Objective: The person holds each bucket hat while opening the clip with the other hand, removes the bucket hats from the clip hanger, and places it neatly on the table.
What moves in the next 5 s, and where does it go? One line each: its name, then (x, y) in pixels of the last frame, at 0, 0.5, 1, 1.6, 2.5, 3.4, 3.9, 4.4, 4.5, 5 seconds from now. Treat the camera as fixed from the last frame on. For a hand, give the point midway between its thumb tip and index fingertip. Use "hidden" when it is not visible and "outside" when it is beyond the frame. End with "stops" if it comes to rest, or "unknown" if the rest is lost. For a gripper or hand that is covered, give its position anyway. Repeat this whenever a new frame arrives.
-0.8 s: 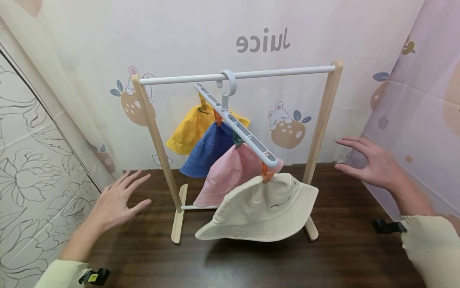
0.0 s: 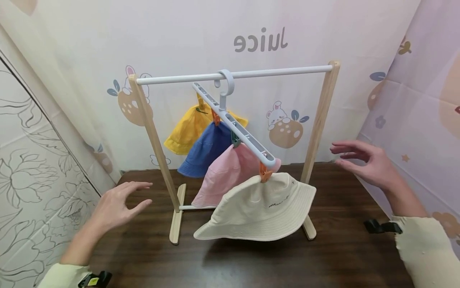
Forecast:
left hand: (157, 195) (162, 195) (169, 197) (179, 197) (190, 195) (200, 192) (209, 191) (221, 193) (223, 193) (231, 194)
right hand: (345, 154) (341, 155) (333, 157) (321, 159) (310, 160) (301, 164) (296, 166) (292, 167) (290, 167) (286, 166)

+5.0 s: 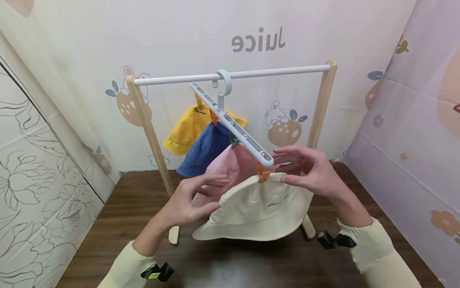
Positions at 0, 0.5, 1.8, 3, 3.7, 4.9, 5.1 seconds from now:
left hand: (229, 194) (239, 198) (248, 199) (248, 193) (246, 192) (241, 195) (241, 195)
right hand: (284, 165) (280, 168) (270, 171) stops

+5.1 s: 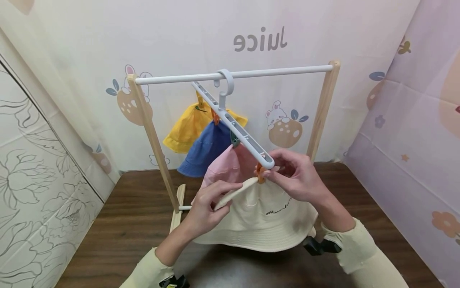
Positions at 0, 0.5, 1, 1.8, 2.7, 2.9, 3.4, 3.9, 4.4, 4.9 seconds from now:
cream bucket hat: (256, 214) (255, 216) (254, 218) (248, 217) (244, 219) (243, 219) (241, 219) (238, 220) (235, 222) (234, 222)
pale gray clip hanger with colored clips: (229, 122) (229, 121) (229, 121) (229, 122) (231, 123) (232, 124) (234, 124) (236, 122) (240, 121) (242, 119)
left hand: (243, 196) (240, 197) (239, 198) (238, 201) (233, 202) (232, 203) (230, 204) (225, 204) (222, 206) (221, 205)
right hand: (269, 170) (269, 170) (271, 170) (272, 171) (276, 169) (277, 166) (284, 161) (289, 157) (292, 156) (291, 161)

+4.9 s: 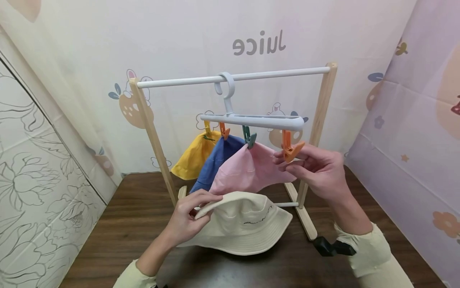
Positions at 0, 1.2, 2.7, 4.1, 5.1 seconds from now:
cream bucket hat: (235, 222) (228, 225) (203, 227) (167, 226) (139, 228)
left hand: (223, 206) (215, 207) (187, 212) (146, 210) (116, 211)
right hand: (290, 161) (279, 172) (296, 170) (301, 168) (311, 164)

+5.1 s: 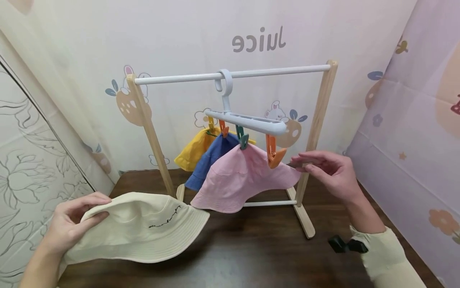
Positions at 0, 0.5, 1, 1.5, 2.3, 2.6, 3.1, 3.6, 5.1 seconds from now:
cream bucket hat: (137, 227) (127, 226) (131, 230) (138, 239) (142, 232) (143, 231) (144, 237) stops
left hand: (114, 210) (103, 210) (112, 211) (124, 216) (136, 206) (139, 206) (143, 211) (144, 213) (141, 208)

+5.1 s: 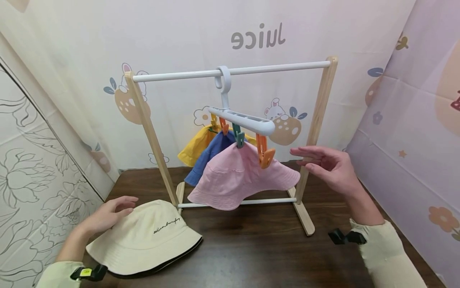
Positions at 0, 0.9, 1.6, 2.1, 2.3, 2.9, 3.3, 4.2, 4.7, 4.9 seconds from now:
left hand: (141, 206) (145, 196) (150, 193) (157, 191) (161, 190) (171, 186) (178, 183) (199, 180) (207, 176) (210, 175)
right hand: (309, 158) (305, 153) (297, 148) (293, 147) (291, 145) (285, 142) (281, 143) (269, 138) (264, 137) (263, 137)

